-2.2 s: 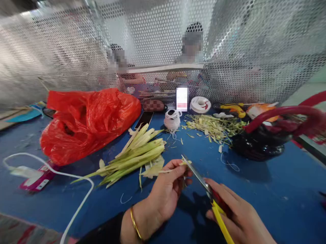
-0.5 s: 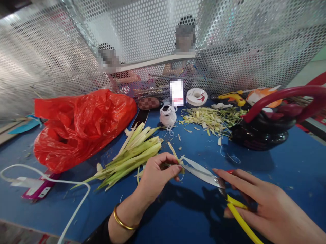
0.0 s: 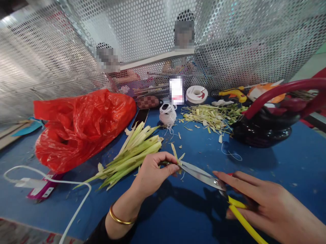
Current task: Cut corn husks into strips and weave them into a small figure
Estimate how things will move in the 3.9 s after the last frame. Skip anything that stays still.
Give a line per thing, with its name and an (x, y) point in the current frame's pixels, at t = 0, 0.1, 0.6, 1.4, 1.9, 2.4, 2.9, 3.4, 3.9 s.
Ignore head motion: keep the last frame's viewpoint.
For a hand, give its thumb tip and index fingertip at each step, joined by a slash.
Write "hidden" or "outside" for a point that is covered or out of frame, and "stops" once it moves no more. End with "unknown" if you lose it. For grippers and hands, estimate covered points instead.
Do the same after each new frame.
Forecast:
red and yellow handled scissors: (228, 192) (228, 192) (228, 194) (228, 194) (225, 192) (226, 194) (231, 197) (227, 179) (223, 188)
left hand: (180, 165)/(179, 167) (180, 166)/(178, 167) (179, 168)/(178, 168) (180, 169)/(177, 169) (180, 166)/(175, 165) (180, 165)/(175, 163) (180, 165)/(177, 163) (177, 157)/(178, 159) (185, 163)/(183, 166)
right hand: (228, 199)/(212, 174) (228, 200)/(212, 173) (227, 201)/(212, 175) (228, 196)/(214, 178) (230, 192)/(213, 175) (227, 202)/(211, 179) (225, 211)/(211, 181) (221, 199)/(216, 164) (220, 207)/(208, 173)

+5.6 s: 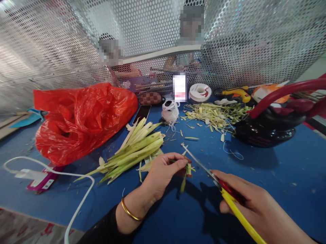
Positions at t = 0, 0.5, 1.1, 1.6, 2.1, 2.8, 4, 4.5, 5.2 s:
red and yellow handled scissors: (223, 190) (234, 185) (224, 196) (224, 193) (222, 193) (223, 179) (209, 142) (218, 145) (218, 145)
small woven corn husk figure: (187, 168) (181, 155) (176, 150) (180, 155) (179, 157) (176, 152) (167, 153) (180, 157) (189, 165)
left hand: (190, 160)/(189, 162) (180, 152)/(178, 149) (171, 146)/(170, 143) (185, 158)/(180, 151) (186, 159)/(180, 154) (178, 152)/(174, 149) (168, 147)/(169, 144) (185, 159)/(180, 150) (197, 169)/(189, 166)
right hand: (218, 196)/(207, 175) (244, 204)/(212, 173) (225, 222)/(207, 183) (220, 217)/(207, 179) (215, 211)/(205, 178) (220, 188)/(213, 167) (210, 147)/(206, 140) (201, 155)/(196, 151) (193, 161)/(195, 169)

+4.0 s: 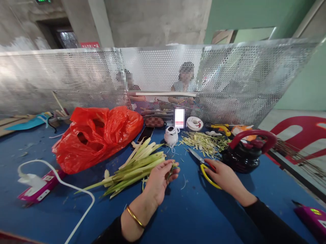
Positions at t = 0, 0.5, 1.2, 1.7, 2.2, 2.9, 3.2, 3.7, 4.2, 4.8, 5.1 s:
red and yellow handled scissors: (204, 165) (211, 165) stops
small woven corn husk figure: (172, 169) (183, 172) (190, 180) (194, 182) (196, 184) (194, 186) (196, 184) (199, 185) (194, 184) stops
left hand: (173, 164)/(174, 161) (187, 174)/(182, 167) (197, 182)/(190, 181) (199, 184)/(190, 182) (202, 187)/(197, 193) (206, 189)/(194, 195) (198, 179)/(200, 190) (204, 191)/(197, 193) (194, 184)/(193, 187) (198, 181)/(194, 187) (197, 181)/(193, 186)
right hand: (205, 169)/(201, 163) (198, 173)/(194, 170) (193, 177)/(195, 185) (194, 176)/(193, 181) (195, 176)/(198, 183) (192, 178)/(196, 187) (197, 173)/(200, 183) (196, 174)/(200, 185) (194, 177)/(196, 184) (195, 176)/(198, 185) (196, 175)/(198, 184)

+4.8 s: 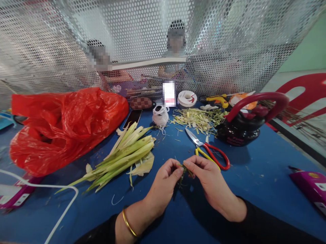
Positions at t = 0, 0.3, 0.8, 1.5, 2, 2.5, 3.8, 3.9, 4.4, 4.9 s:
red and yellow handled scissors: (203, 146) (203, 146) (203, 146) (203, 146) (201, 148) (203, 145) (193, 162) stops
small woven corn husk figure: (183, 170) (184, 170) (183, 167) (181, 168) (175, 161) (164, 153) (158, 151) stops
left hand: (186, 166)/(182, 172) (185, 166)/(181, 172) (186, 167)/(186, 170) (184, 167)/(183, 172) (176, 160)/(177, 162) (165, 152)/(165, 155) (158, 149)/(158, 150) stops
right hand: (183, 161)/(187, 169) (183, 160)/(188, 168) (188, 157)/(186, 154) (187, 166)/(184, 168) (210, 159)/(204, 149) (209, 153)/(204, 139) (198, 164)/(187, 152) stops

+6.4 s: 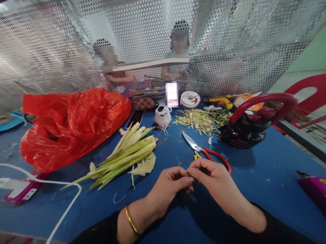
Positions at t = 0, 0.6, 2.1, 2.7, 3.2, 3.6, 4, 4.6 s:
small woven corn husk figure: (191, 176) (184, 167) (184, 171) (184, 171) (184, 175) stops
left hand: (197, 177)/(191, 182) (187, 168)/(185, 169) (187, 168)/(184, 173) (186, 169)/(184, 172) (185, 171)/(183, 175) (187, 170)/(185, 175) (187, 170)/(185, 175) (185, 166)/(182, 171)

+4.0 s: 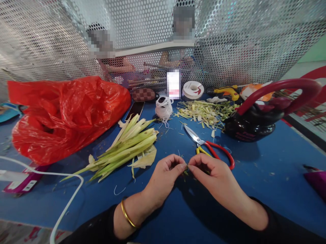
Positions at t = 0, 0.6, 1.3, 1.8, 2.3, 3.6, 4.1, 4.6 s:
small woven corn husk figure: (186, 169) (186, 170) (186, 169) (189, 159) (192, 160) (194, 162) (194, 162) (192, 167)
left hand: (190, 164)/(187, 168) (187, 160)/(184, 165) (188, 161)/(182, 158) (185, 156)/(184, 160) (187, 166)/(188, 168) (190, 165)/(188, 167) (191, 167)/(189, 168) (191, 166)/(187, 166)
right hand: (189, 165)/(189, 170) (190, 165)/(191, 171) (190, 163)/(187, 159) (194, 157)/(194, 161) (187, 164)/(188, 165) (187, 164)/(192, 166) (188, 163)/(192, 168) (182, 169)/(189, 174)

